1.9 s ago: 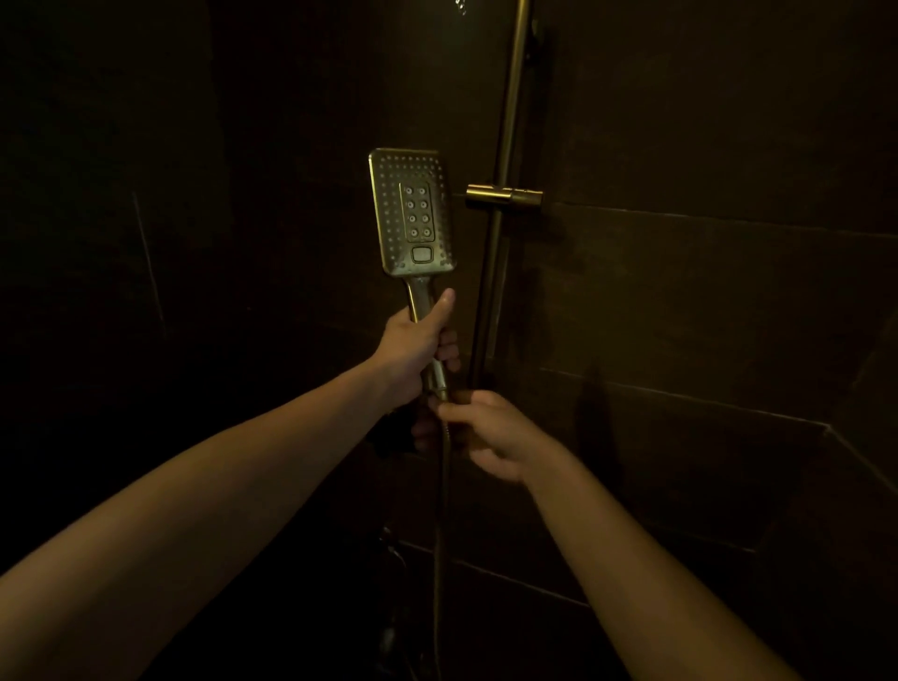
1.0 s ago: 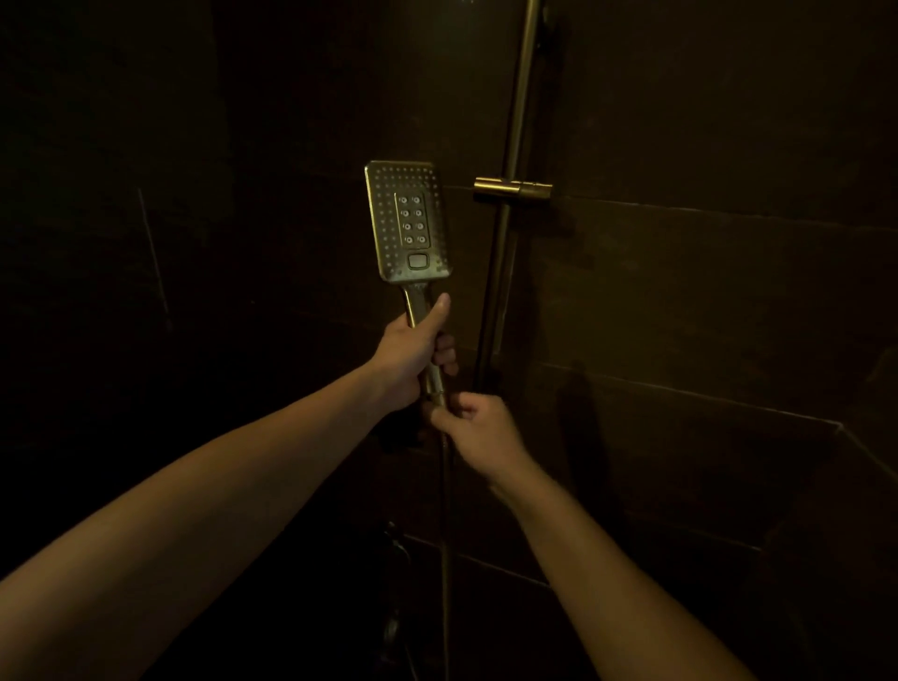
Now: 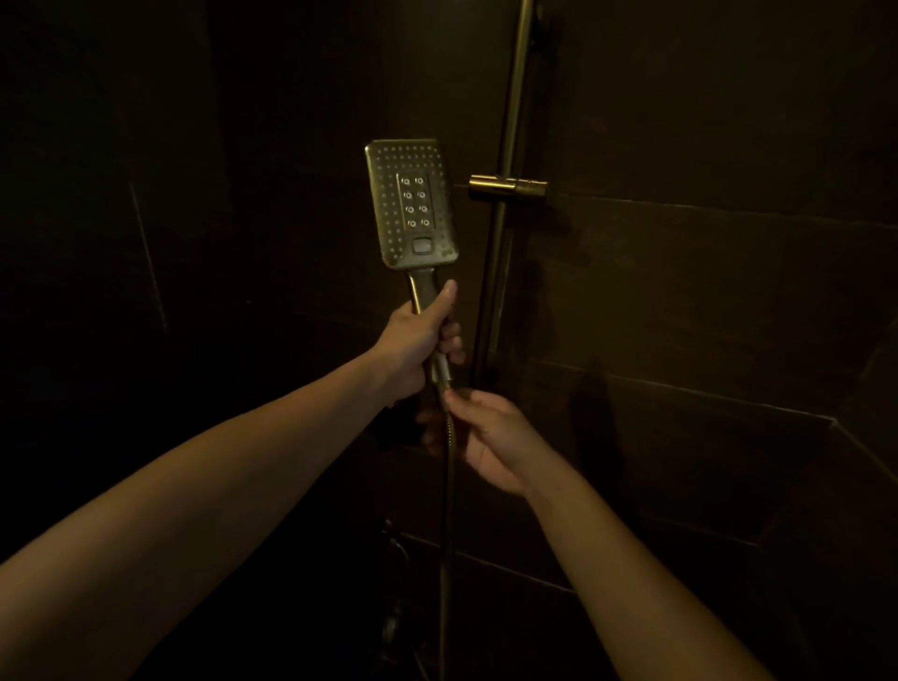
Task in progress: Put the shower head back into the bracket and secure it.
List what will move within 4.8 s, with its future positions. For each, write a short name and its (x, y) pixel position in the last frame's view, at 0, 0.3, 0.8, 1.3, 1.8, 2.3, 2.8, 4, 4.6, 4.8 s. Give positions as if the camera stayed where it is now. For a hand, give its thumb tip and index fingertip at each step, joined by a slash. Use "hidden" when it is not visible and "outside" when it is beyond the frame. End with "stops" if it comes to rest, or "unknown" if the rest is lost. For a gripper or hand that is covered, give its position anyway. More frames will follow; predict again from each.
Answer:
rectangular chrome shower head with hose: (418, 244) (408, 251) (418, 247) (414, 258) (472, 258) (555, 292) (571, 401) (447, 472) (409, 476) (413, 476)
left hand: (460, 287)/(452, 311) (453, 289)/(449, 313) (459, 287)/(450, 315) (457, 294)/(455, 318) (509, 302)/(502, 330) (545, 352)/(544, 353) (585, 476)/(561, 460) (376, 491)/(382, 488) (382, 444)/(372, 441) (392, 437)/(387, 433)
right hand: (441, 397)/(426, 399) (442, 387)/(431, 385) (454, 380)/(432, 405) (458, 391)/(436, 390) (503, 377)/(475, 379) (507, 411)/(500, 403) (527, 489)/(519, 484) (424, 487)/(405, 506) (395, 484)/(368, 499) (402, 481)/(378, 502)

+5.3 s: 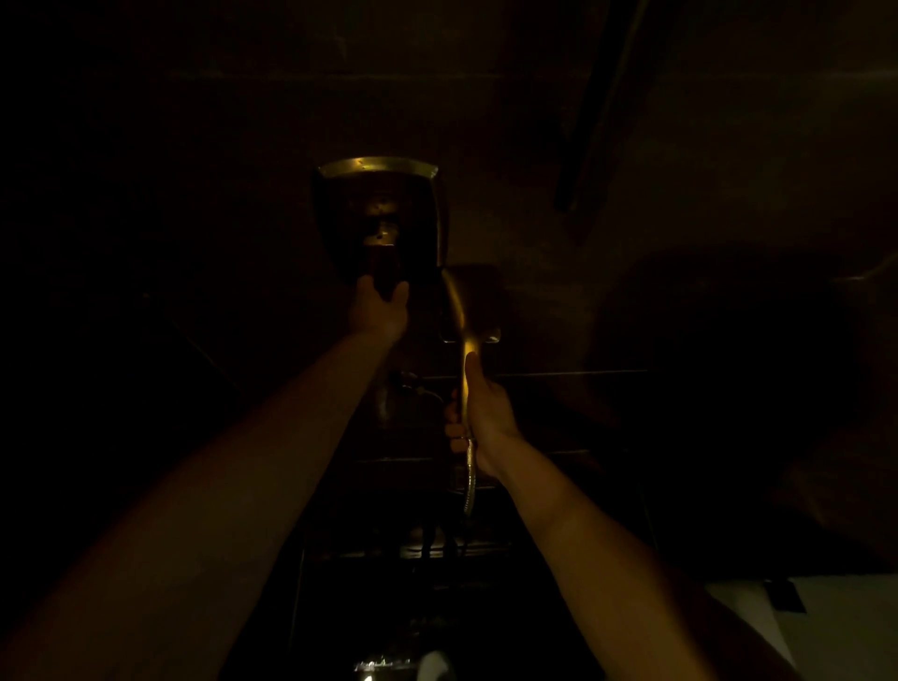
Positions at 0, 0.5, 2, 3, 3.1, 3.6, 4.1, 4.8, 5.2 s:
rectangular chrome shower head with hose: (470, 337) (489, 337) (483, 347) (493, 335) (493, 336) (505, 334) (550, 345) (773, 319) outside
left hand: (403, 281)/(377, 276) (401, 288)/(378, 280) (394, 289)/(368, 272) (393, 291)/(374, 281) (393, 293)/(375, 280) (410, 304)/(384, 288) (478, 357)/(460, 342) (599, 547)/(629, 544) (802, 572)/(719, 513)
right hand: (469, 355)/(452, 394) (493, 357)/(482, 403) (488, 370)/(475, 416) (499, 351)/(480, 399) (499, 353)/(481, 401) (509, 351)/(491, 400) (554, 369)/(529, 420) (704, 394)/(617, 395) (878, 398)/(762, 354)

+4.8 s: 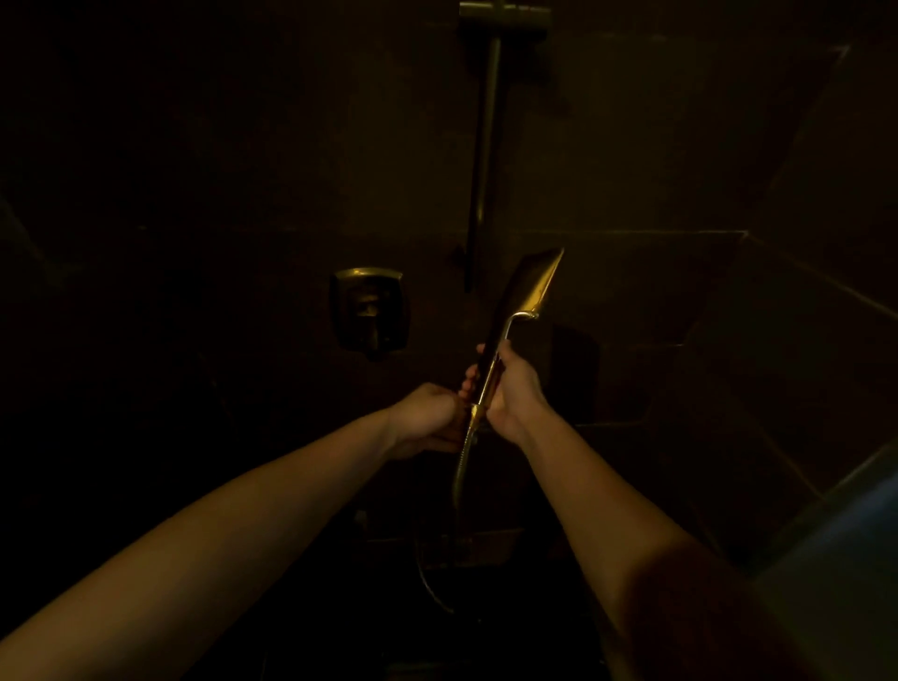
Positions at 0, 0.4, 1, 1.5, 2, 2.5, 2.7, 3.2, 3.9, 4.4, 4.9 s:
rectangular chrome shower head with hose: (516, 309) (569, 275) (556, 191) (507, 121) outside outside outside outside outside outside outside
left hand: (466, 418)/(479, 415) (526, 392)/(504, 382) (535, 336)/(535, 324) (501, 263)/(506, 244) (537, 165)/(539, 160) (602, 26)/(600, 22) outside outside outside outside outside
right hand: (501, 343)/(473, 353) (523, 317)/(510, 319) (510, 265)/(520, 246) (489, 200)/(494, 184) (530, 88)/(537, 72) outside outside outside outside outside outside

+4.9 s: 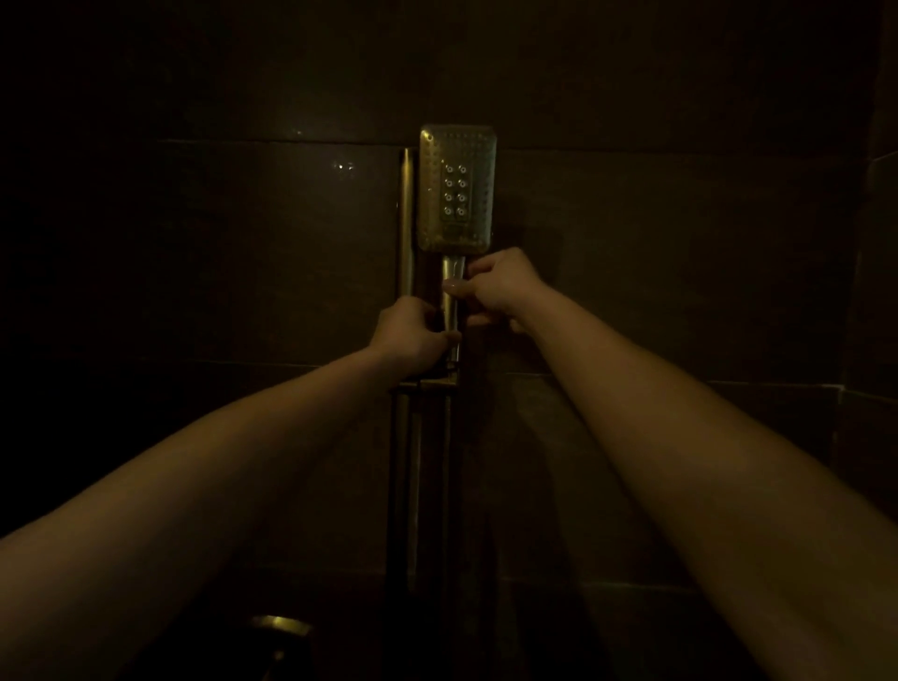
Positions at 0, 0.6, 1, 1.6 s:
left hand: (458, 330)/(445, 323) (454, 332)/(439, 314) (454, 332)/(444, 312) (457, 391)/(454, 370)
right hand: (443, 285)/(458, 271) (449, 285)/(462, 274) (451, 284)/(468, 274) (471, 381)/(471, 382)

